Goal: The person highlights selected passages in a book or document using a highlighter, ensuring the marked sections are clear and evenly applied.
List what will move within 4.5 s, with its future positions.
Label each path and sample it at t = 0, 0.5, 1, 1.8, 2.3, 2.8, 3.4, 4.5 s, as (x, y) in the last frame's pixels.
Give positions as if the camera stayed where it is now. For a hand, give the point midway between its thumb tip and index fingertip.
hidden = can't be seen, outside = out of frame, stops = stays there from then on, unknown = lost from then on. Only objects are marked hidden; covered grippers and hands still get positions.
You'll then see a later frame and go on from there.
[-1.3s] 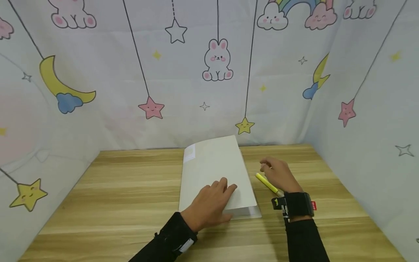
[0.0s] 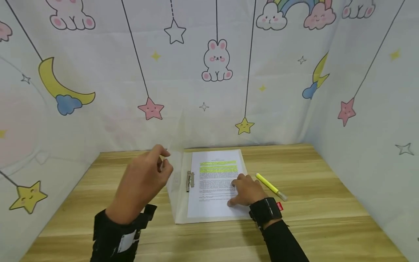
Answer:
white clip folder: (191, 182) (179, 182) (179, 184) (179, 186) (180, 186) (183, 187) (182, 183) (182, 183)
left hand: (164, 159) (113, 168) unknown
right hand: (226, 193) (226, 194) (226, 195) (226, 194) (226, 193) (224, 191) (224, 191) (233, 179)

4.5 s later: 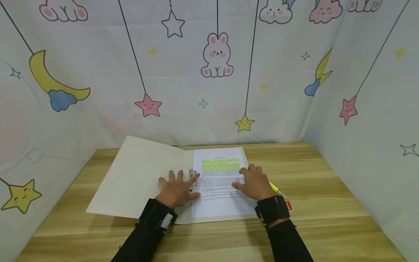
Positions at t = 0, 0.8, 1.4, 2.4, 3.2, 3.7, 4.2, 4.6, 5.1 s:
yellow highlighter: (272, 186) (267, 176) (237, 164) (235, 170) (236, 170) (237, 170) (251, 164) (262, 161) (261, 160)
clear highlighter cap: (283, 196) (250, 186) (222, 179) (216, 179) (217, 177) (218, 176) (214, 175) hidden hidden
left hand: (197, 184) (196, 173) (212, 176) (217, 182) (215, 182) (215, 182) (211, 178) (208, 183) (212, 219)
right hand: (233, 178) (261, 175) (229, 164) (215, 177) (215, 175) (215, 174) (230, 167) (244, 162) (241, 160)

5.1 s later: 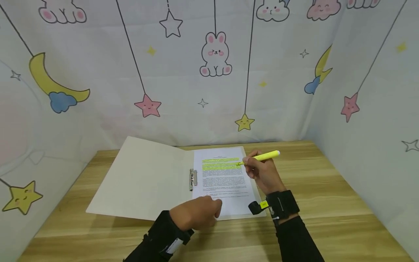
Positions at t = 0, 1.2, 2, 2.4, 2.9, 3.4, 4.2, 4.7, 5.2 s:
yellow highlighter: (260, 158) (253, 163) (221, 160) (219, 163) stops
left hand: (212, 218) (198, 185) (205, 191) stops
right hand: (241, 159) (233, 162) (207, 164) (205, 168) stops

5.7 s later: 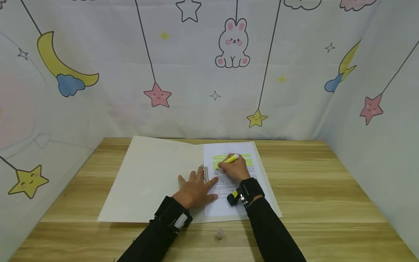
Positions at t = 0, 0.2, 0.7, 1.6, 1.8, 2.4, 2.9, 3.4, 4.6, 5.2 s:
yellow highlighter: (229, 160) (230, 160) (230, 160) (232, 160) (232, 160) (233, 159) (234, 159) (235, 159) (240, 159) (240, 159)
right hand: (217, 165) (217, 165) (218, 165) (219, 165) (220, 165) (221, 164) (222, 164) (223, 164) (227, 164) (228, 164)

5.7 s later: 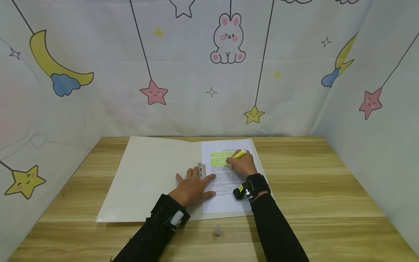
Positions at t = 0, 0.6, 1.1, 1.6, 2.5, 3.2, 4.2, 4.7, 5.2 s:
yellow highlighter: (238, 155) (239, 155) (240, 155) (241, 155) (243, 155) (244, 155) (247, 154) stops
right hand: (226, 161) (227, 160) (228, 160) (229, 160) (230, 160) (232, 160) (235, 159) stops

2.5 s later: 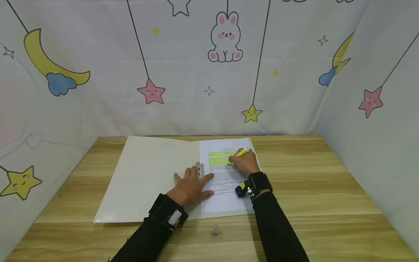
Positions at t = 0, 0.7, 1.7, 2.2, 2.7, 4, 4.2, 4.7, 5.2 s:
yellow highlighter: (241, 154) (242, 154) (245, 153) (247, 153) (248, 153) (251, 152) stops
right hand: (229, 159) (230, 159) (233, 158) (234, 158) (236, 158) (239, 158) stops

